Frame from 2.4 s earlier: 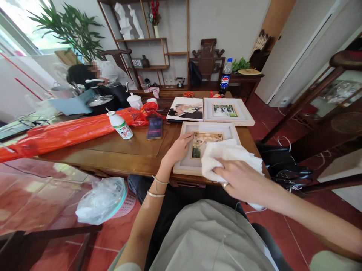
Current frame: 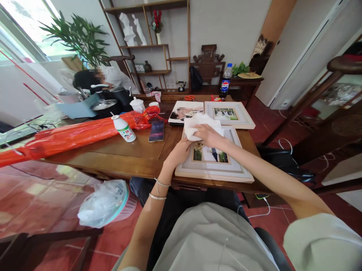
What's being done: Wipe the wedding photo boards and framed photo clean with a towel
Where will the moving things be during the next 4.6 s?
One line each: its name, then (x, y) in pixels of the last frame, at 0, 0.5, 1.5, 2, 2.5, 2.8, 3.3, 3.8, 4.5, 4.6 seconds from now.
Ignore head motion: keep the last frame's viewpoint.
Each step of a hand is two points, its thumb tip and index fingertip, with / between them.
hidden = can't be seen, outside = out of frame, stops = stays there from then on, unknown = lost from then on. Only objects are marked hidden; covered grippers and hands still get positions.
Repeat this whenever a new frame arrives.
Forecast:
white towel: (202, 125) (219, 126) (239, 126) (229, 153) (227, 128) (230, 151) (230, 129) (227, 153) (224, 128) (224, 133)
right hand: (203, 136)/(195, 137) (214, 137)/(213, 140) (238, 137)/(228, 134) (225, 172)/(215, 170) (223, 140)/(217, 137) (229, 168)/(222, 169) (223, 141)/(219, 135) (223, 171)/(213, 169) (218, 141)/(212, 138) (219, 146)/(213, 145)

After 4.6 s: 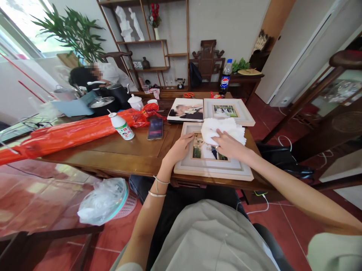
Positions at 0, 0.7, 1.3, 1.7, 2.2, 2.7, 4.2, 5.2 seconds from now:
white towel: (223, 130) (222, 137) (220, 154) (224, 140) (214, 147) (213, 155) (247, 154) (246, 156)
right hand: (218, 144)/(212, 142) (219, 152)/(210, 145) (216, 172)/(207, 172) (215, 153)/(208, 146) (206, 164)/(199, 160) (198, 173)/(193, 169) (242, 174)/(232, 171) (235, 172)/(227, 167)

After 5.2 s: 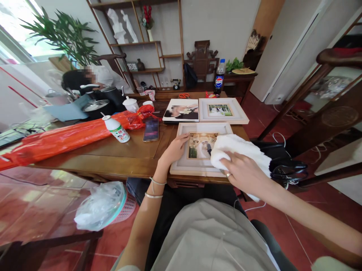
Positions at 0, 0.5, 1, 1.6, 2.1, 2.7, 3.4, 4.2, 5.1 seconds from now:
white towel: (240, 154) (227, 127) (210, 126) (205, 128) (200, 113) (197, 123) (221, 156) (222, 130) (221, 127)
right hand: (230, 169)/(223, 165) (214, 135)/(211, 133) (200, 133)/(196, 131) (193, 130)/(193, 130) (205, 115)/(194, 103) (203, 135)/(191, 134) (222, 172)/(207, 169) (220, 142)/(210, 139) (215, 137)/(208, 133)

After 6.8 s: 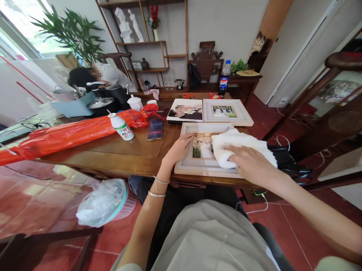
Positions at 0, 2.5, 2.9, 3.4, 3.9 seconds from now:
white towel: (240, 148) (275, 146) (257, 164) (259, 165) (262, 167)
framed wedding photo with golden backdrop: (210, 148) (211, 151) (198, 150) (221, 129) (243, 108)
left hand: (187, 142)/(196, 137) (189, 146)/(186, 140) (173, 146)/(170, 138) unknown
right hand: (242, 163)/(229, 163) (293, 165)/(295, 174) (263, 176)/(260, 182) unknown

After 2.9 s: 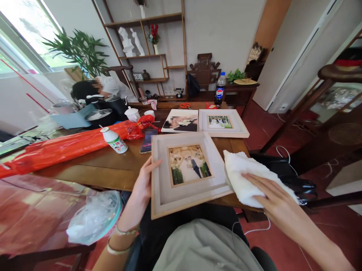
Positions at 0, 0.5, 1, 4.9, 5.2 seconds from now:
white towel: (253, 179) (255, 182) (256, 186) stops
framed wedding photo with golden backdrop: (189, 166) (211, 145) (235, 122) (220, 123) (220, 123)
framed wedding photo with green lawn: (221, 122) (221, 122) hidden (186, 170) (186, 171)

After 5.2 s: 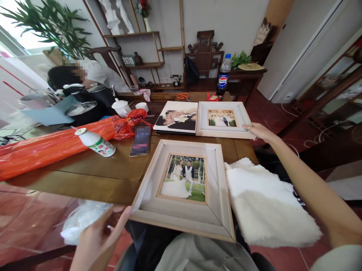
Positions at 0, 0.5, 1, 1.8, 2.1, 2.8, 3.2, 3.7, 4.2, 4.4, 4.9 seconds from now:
white towel: (269, 204) (269, 204) (262, 192) (262, 174) (283, 172) (245, 173) (247, 170) (233, 151) (235, 178) (236, 158) (231, 195)
framed wedding photo with green lawn: (184, 180) (184, 179) (186, 177) (192, 174) (196, 174) (201, 173) stops
left hand: (137, 216)/(128, 214) (155, 184)/(148, 169) (156, 180)/(158, 167) (161, 165)/(172, 158) (166, 167)/(181, 161) (177, 163)/(186, 154) (178, 162)/(185, 153) stops
right hand: (242, 128)/(243, 130) (252, 127)/(256, 116) (271, 226)/(251, 209) (269, 200)/(264, 198) (283, 195)/(291, 202) (254, 197)/(249, 199) (260, 191)/(255, 190) (232, 171)/(226, 167) (236, 208)/(229, 204) (236, 178)/(230, 171) (227, 229)/(212, 216)

